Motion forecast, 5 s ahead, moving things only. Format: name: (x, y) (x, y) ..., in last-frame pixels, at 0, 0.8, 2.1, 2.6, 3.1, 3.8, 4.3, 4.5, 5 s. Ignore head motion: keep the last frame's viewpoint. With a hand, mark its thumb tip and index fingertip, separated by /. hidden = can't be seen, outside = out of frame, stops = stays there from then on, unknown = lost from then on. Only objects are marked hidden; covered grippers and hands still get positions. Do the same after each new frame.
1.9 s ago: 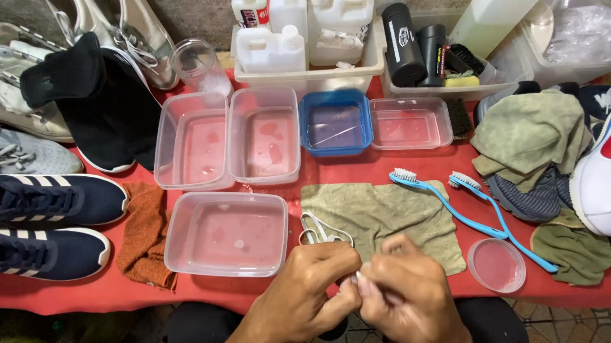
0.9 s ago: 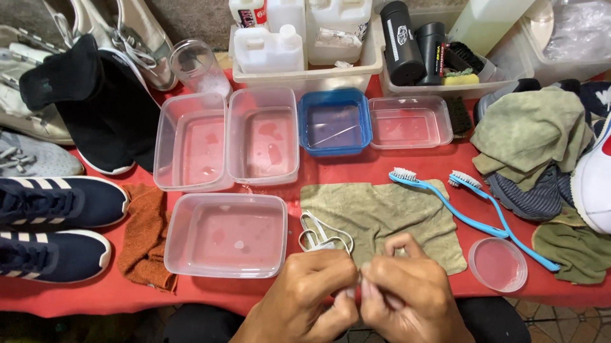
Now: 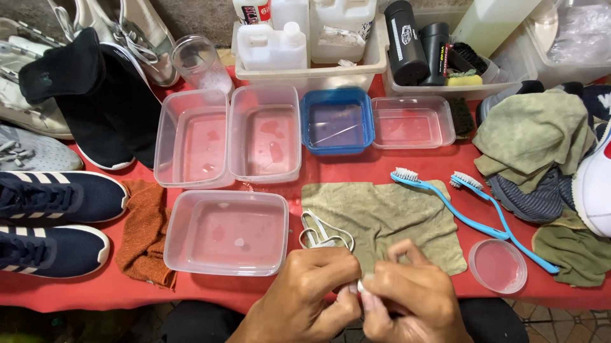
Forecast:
white shoelace: (326, 241) (328, 243) (329, 249) (328, 248) (327, 250) (328, 243) (336, 238) (338, 238) (331, 233)
left hand: (350, 283)/(336, 293) (352, 289)/(336, 299) (354, 301)/(329, 311) (343, 299)/(322, 307) (348, 300)/(332, 314) (341, 288)/(332, 296) (347, 268)/(336, 275) (347, 264)/(336, 271) (344, 268)/(342, 277)
right hand: (366, 283)/(367, 294) (364, 289)/(375, 312) (371, 309)/(377, 330) (364, 287)/(381, 319) (360, 292)/(356, 283) (363, 278)/(364, 287) (359, 269)/(355, 265) (363, 264)/(358, 262) (362, 269)/(359, 272)

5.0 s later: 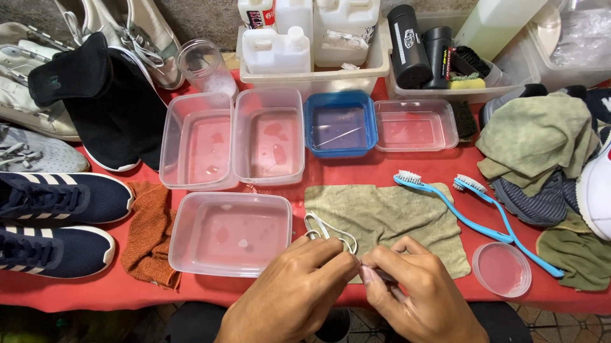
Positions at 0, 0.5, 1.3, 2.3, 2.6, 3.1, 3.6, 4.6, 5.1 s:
white shoelace: (334, 235) (347, 250) (340, 251) (339, 249) (342, 248) (342, 250) (333, 267) (319, 233) (320, 233)
left hand: (347, 270)/(345, 279) (341, 263)/(339, 266) (329, 235)/(336, 241) (337, 233)/(338, 233) (343, 235)/(344, 242) (354, 242)/(351, 248) (363, 256)/(354, 265) (360, 271)/(358, 279) (361, 261)/(357, 271)
right hand: (364, 271)/(362, 274) (370, 268)/(367, 268) (385, 252)/(384, 261) (387, 245)/(379, 242) (380, 242)/(371, 241) (367, 248)/(365, 250) (371, 252)/(369, 265) (374, 256)/(369, 266) (381, 259)/(375, 274)

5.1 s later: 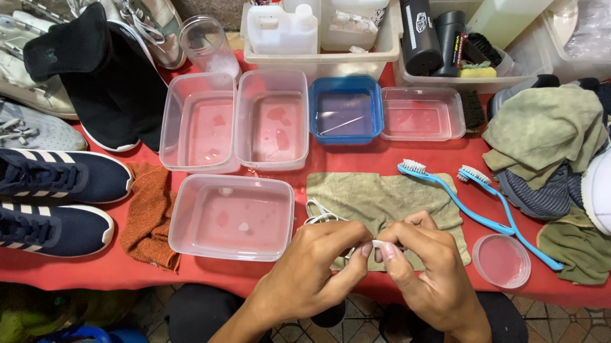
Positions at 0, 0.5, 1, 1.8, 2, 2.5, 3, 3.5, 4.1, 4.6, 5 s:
white shoelace: (325, 218) (321, 216) (323, 218) (326, 217) (321, 210) (328, 236) (327, 234) (337, 238) (341, 234) (350, 233) (355, 234)
left hand: (366, 247)/(361, 257) (361, 252)/(351, 259) (359, 260)/(351, 265) (363, 262)/(355, 269) (357, 245)/(349, 252) (360, 224)/(359, 225) (369, 228)/(365, 221) (354, 219)/(352, 223) (346, 211)/(351, 205) (348, 212)/(356, 213) (360, 221)/(360, 226)
right hand: (386, 246)/(379, 260) (373, 252)/(380, 272) (373, 249)/(373, 263) (376, 251)/(371, 259) (377, 245)/(372, 244) (379, 230)/(380, 225) (373, 227)/(369, 228) (365, 228)/(364, 238) (377, 223)/(375, 230) (388, 218)/(378, 228) (381, 219)/(377, 231)

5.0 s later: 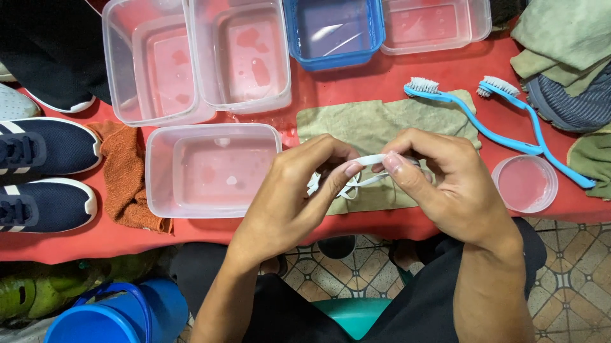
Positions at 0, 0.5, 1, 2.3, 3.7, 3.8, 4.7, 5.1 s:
white shoelace: (353, 181) (333, 192) (288, 176) (291, 165) (307, 166) (310, 165) (332, 193) (341, 180)
left hand: (358, 165)/(359, 170) (361, 174)/(362, 181) (355, 191)/(343, 200) (353, 197)/(346, 207) (355, 206)/(345, 219) (359, 204)/(356, 213) (354, 183)/(352, 191) (329, 157)/(335, 163)
right hand: (386, 158)/(382, 173) (388, 168)/(386, 184) (381, 182)/(385, 194) (381, 196)/(384, 209) (378, 211)/(382, 222) (379, 187)/(377, 199) (375, 182)/(371, 193) (385, 173)/(378, 185)

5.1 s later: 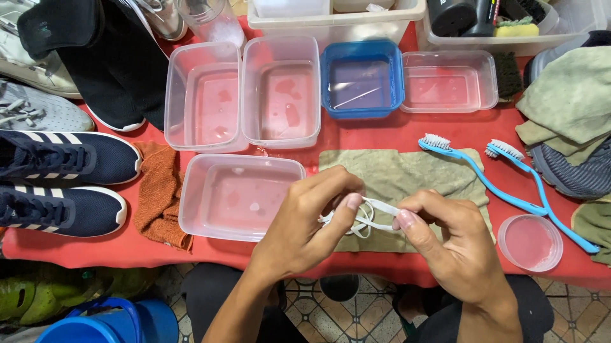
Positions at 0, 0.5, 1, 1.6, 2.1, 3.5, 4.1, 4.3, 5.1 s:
white shoelace: (363, 217) (364, 219) (355, 207) (357, 216) (355, 210) (353, 227) (367, 213) (362, 214) (361, 213)
left hand: (358, 197)/(360, 202) (367, 197)/(366, 205) (343, 178)/(346, 190) (380, 229)/(399, 202) (371, 213)/(372, 210) (374, 219)/(376, 228) (359, 204)/(360, 213) (351, 189)/(349, 202) (354, 197)/(364, 198)
right hand: (402, 216)/(394, 226) (396, 215)/(394, 228) (417, 208)/(409, 222) (397, 221)/(389, 235) (399, 214)/(398, 222) (386, 222)/(386, 228) (402, 212)/(400, 221) (407, 210)/(403, 221) (416, 201)/(409, 214)

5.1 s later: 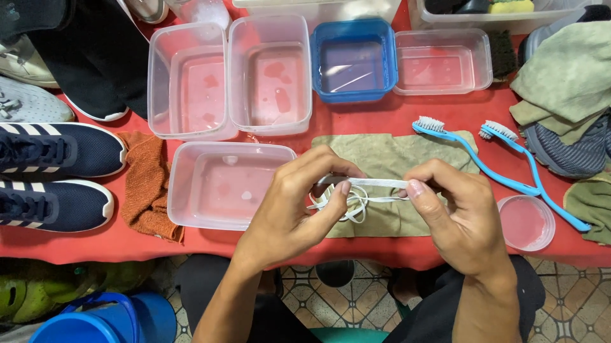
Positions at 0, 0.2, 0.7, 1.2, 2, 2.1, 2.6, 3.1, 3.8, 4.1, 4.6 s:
white shoelace: (355, 197) (360, 198) (358, 199) (359, 199) (356, 205) (358, 207) (358, 207) (346, 205) (346, 214) (375, 208) (350, 214)
left hand: (348, 181)/(358, 181) (361, 186)/(360, 184) (358, 179)/(354, 186) (359, 182)/(366, 163) (358, 182)/(361, 180) (369, 190)/(369, 189) (369, 188)/(367, 192) (371, 189)/(364, 200) (367, 201)/(369, 208) (369, 210)/(371, 216) (371, 206)/(373, 213)
right hand: (411, 183)/(404, 197) (408, 183)/(401, 197) (393, 190)/(394, 205) (397, 189)/(402, 207) (403, 188)/(399, 204) (396, 189)/(397, 206) (387, 190)/(386, 202) (379, 197)/(380, 210) (382, 211)/(380, 221) (390, 197)/(389, 210) (387, 197)/(381, 206)

